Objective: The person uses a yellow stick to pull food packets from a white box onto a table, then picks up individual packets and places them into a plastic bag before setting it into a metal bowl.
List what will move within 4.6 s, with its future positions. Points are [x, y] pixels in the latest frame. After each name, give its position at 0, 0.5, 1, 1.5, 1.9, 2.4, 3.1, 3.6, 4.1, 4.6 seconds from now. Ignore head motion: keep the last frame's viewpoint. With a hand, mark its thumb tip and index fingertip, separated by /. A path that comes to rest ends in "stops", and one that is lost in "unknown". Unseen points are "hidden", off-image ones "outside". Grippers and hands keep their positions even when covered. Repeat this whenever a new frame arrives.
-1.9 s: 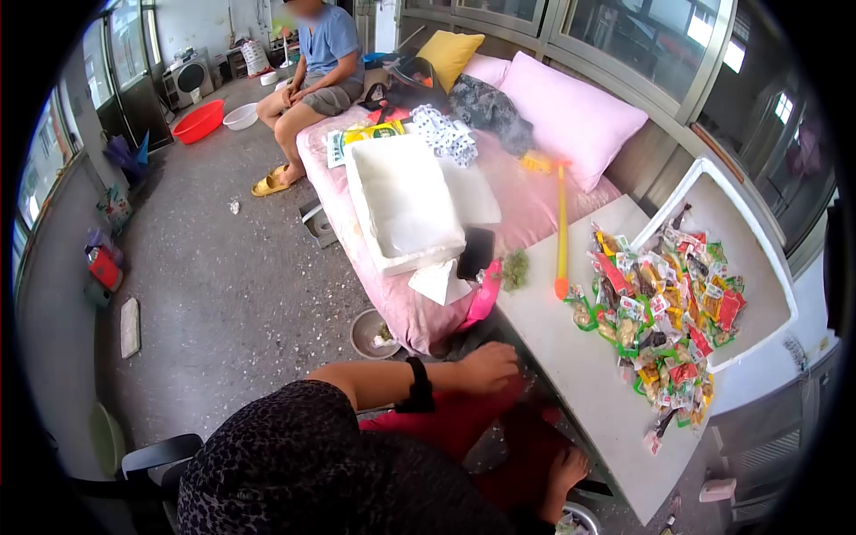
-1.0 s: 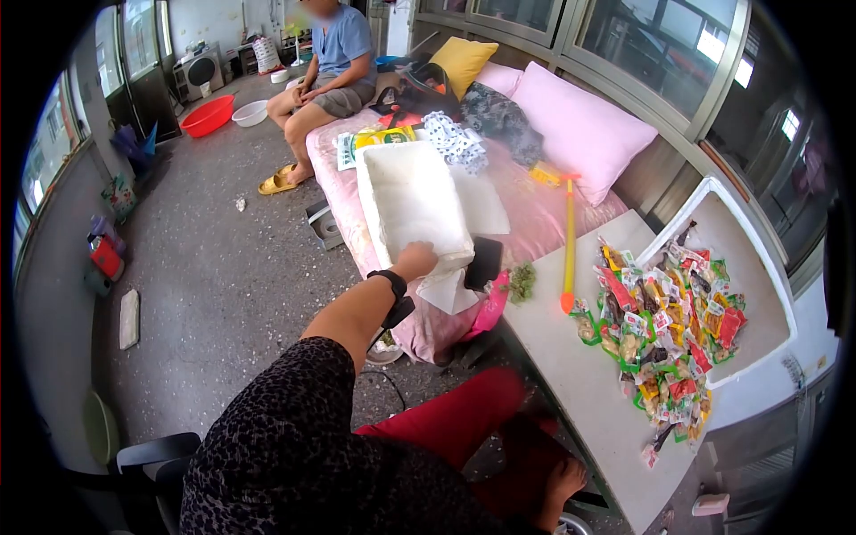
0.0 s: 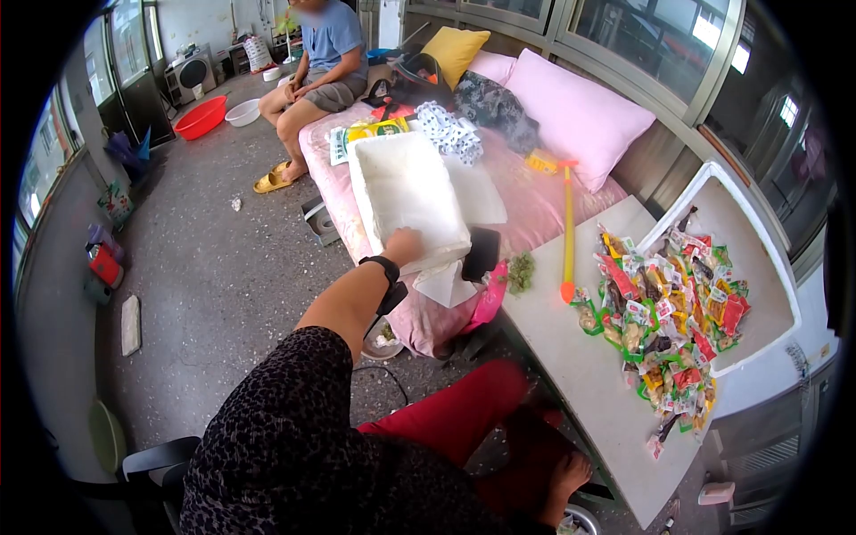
clear plastic bag: hidden hidden [402, 222] [460, 244] [542, 367] [541, 387] [562, 392] [576, 379] [575, 372] [576, 366]
dark snack in clear packet: [658, 344] [658, 344] [658, 344] [658, 344] [658, 344] [658, 344] [658, 344] [658, 344] [658, 344] [660, 365]
left hand: [417, 245]/[416, 242] [417, 245]/[412, 240] [417, 245]/[415, 241] [460, 239]/[455, 241] [543, 360]/[536, 361] [542, 365]/[538, 370] [550, 384]/[567, 371] [573, 373]/[576, 366] [579, 383]/[576, 380] [578, 382]/[577, 379]
right hand: [566, 459]/[573, 454] [566, 459]/[573, 455] [566, 458]/[573, 454] [570, 453]/[576, 448] [558, 396]/[556, 390] [568, 399]/[564, 397] [577, 392]/[570, 392] [583, 378]/[578, 378] [638, 366]/[642, 365] [657, 384]/[658, 385]

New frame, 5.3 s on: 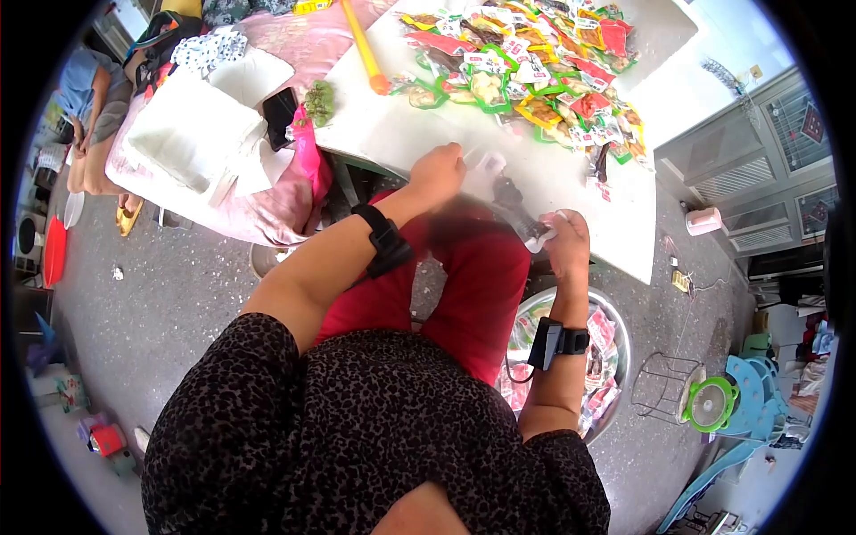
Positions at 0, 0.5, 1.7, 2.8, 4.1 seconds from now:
clear plastic bag: [441, 150] [443, 149] [463, 148] [463, 152] [455, 156]
dark snack in clear packet: [511, 198] [484, 188] [465, 138] [463, 140] [456, 142]
dark snack in clear packet: [602, 166] [602, 166] [601, 163] [572, 212] [476, 186]
left hand: [458, 160]/[455, 159] [478, 180]/[478, 178] [482, 189]/[480, 185] [491, 192]/[493, 178] [485, 191]/[482, 188]
right hand: [555, 215]/[552, 213] [524, 187]/[522, 186] [575, 173]/[588, 167] [601, 234]/[595, 232] [511, 182]/[505, 185]

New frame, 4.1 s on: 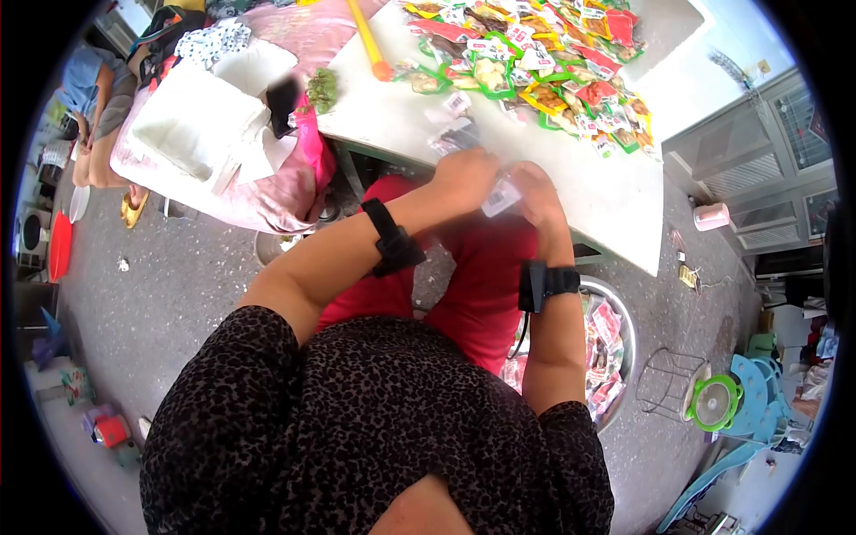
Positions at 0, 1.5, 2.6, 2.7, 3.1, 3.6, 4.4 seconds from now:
clear plastic bag: [457, 140] [439, 128] stops
dark snack in clear packet: [479, 171] [420, 120] [421, 124] [420, 124] [418, 125] [423, 128] [413, 123]
brown snack in clear packet: hidden [519, 108] [534, 203] [535, 202] [518, 212] [505, 226] [476, 168]
left hand: [488, 176]/[485, 173] [472, 179]/[478, 165] [462, 181]/[465, 175] [460, 181]/[465, 173] [469, 177]/[470, 164] [462, 176]/[459, 174] [461, 180]/[463, 170]
right hand: [514, 167]/[509, 170] [521, 121]/[521, 119] [559, 236]/[559, 224] [560, 237]/[558, 224] [554, 244]/[551, 229] [542, 254]/[538, 240] [501, 181]/[505, 171]

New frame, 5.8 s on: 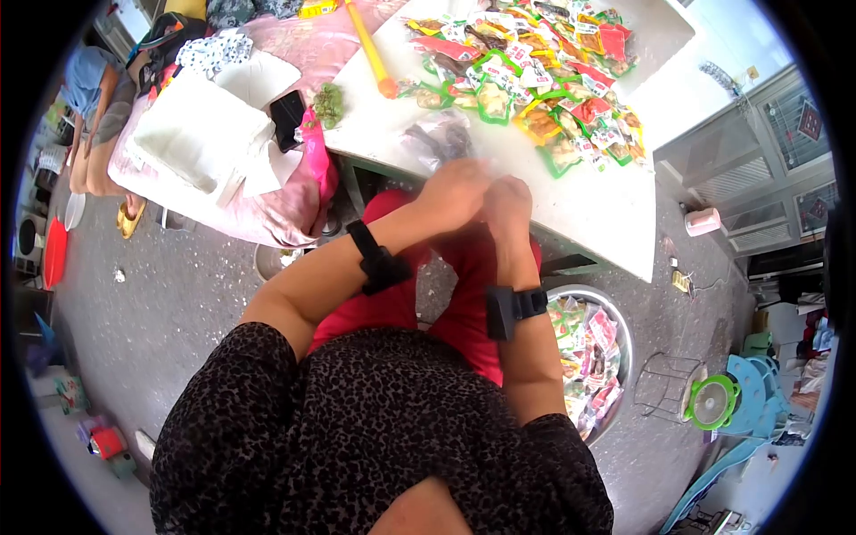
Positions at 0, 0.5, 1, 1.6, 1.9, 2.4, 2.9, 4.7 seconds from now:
clear plastic bag: [444, 147] [457, 162] [500, 191] [582, 253] [632, 359] [617, 416] [609, 365] hidden
left hand: [478, 190]/[481, 183] [477, 207]/[485, 198] [495, 220]/[498, 215] [502, 269]/[511, 254] [425, 239]/[430, 228] [420, 243]/[424, 234] [417, 238]/[420, 226] [234, 150]/[222, 151]
right hand: [494, 180]/[497, 178] [485, 201]/[481, 196] [511, 200]/[499, 203] [602, 285]/[602, 280] [633, 384]/[631, 384] [602, 445]/[604, 447] [609, 383]/[609, 383] [526, 249]/[529, 241]

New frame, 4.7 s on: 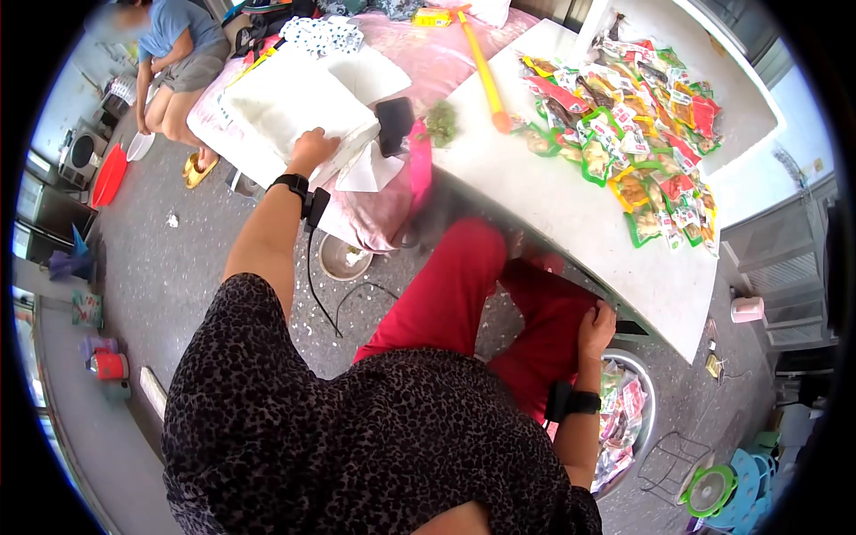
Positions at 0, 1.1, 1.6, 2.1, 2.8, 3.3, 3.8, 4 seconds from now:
clear plastic bag: [334, 147] [447, 185] [492, 239] [502, 246] [535, 188] [531, 188] [540, 193] [540, 194]
green-edged snack packet: [646, 223] [646, 223] [646, 223] [646, 223] [646, 223] [651, 217] [615, 253] [597, 251]
left hand: [335, 139]/[321, 136] [472, 208]/[469, 209] [516, 255]/[510, 260] [517, 261]/[512, 264] [546, 218]/[543, 217] [544, 225]/[541, 224] [556, 225]/[553, 224] [559, 225]/[557, 225]
right hand: [594, 309]/[599, 302] [560, 269]/[561, 264] [533, 255]/[525, 255] [537, 256]/[530, 259] [597, 221]/[607, 215] [643, 233]/[646, 225] [638, 270]/[635, 264] [622, 266]/[618, 260]

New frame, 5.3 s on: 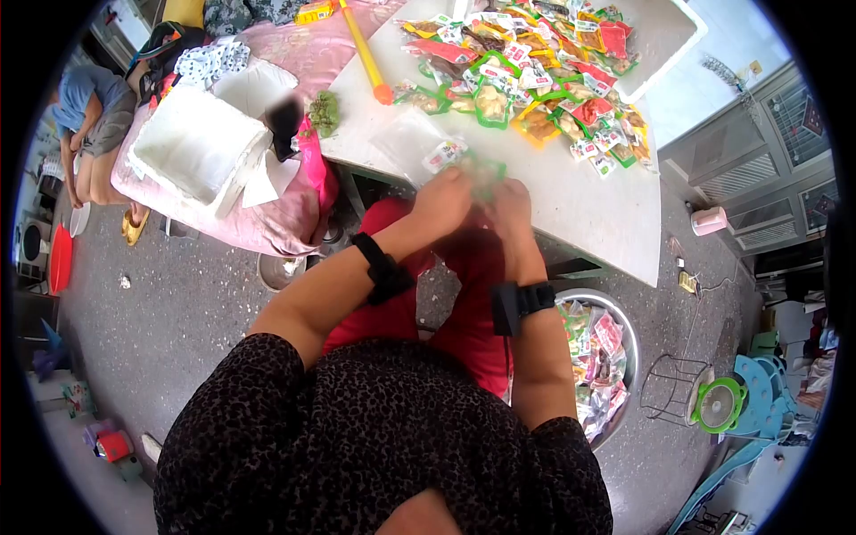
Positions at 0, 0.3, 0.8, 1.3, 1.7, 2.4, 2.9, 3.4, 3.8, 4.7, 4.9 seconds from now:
clear plastic bag: [425, 154] [435, 168] [438, 149] [448, 152] [453, 148] [442, 169] [442, 169] [444, 163] [446, 161] [439, 149] [438, 148]
green-edged snack packet: [467, 166] [462, 172] [444, 140] [446, 141] [446, 141] [446, 141] [446, 141] [446, 141] [446, 141] [443, 133] [441, 132]
green-edged snack packet: [424, 99] [424, 99] [424, 99] [422, 93] [421, 84] [459, 152] [483, 196] [536, 212] [522, 205] [451, 158] [446, 154]
left hand: [466, 190]/[477, 177] [474, 200]/[490, 184] [482, 197]/[481, 192] [402, 106]/[408, 101] [405, 79]/[407, 78] [451, 139]/[452, 139] [464, 195]/[470, 188] [479, 208]/[476, 189] [475, 191]/[470, 188] [480, 193]/[478, 187] [479, 196]/[477, 190]
right hand: [492, 183]/[489, 183] [495, 194]/[494, 195] [487, 177]/[481, 174] [510, 178]/[510, 173] [511, 178]/[512, 173] [533, 164]/[532, 158] [517, 199]/[507, 194] [551, 222]/[548, 212] [540, 216]/[537, 205] [485, 187]/[480, 186] [482, 186]/[474, 181]

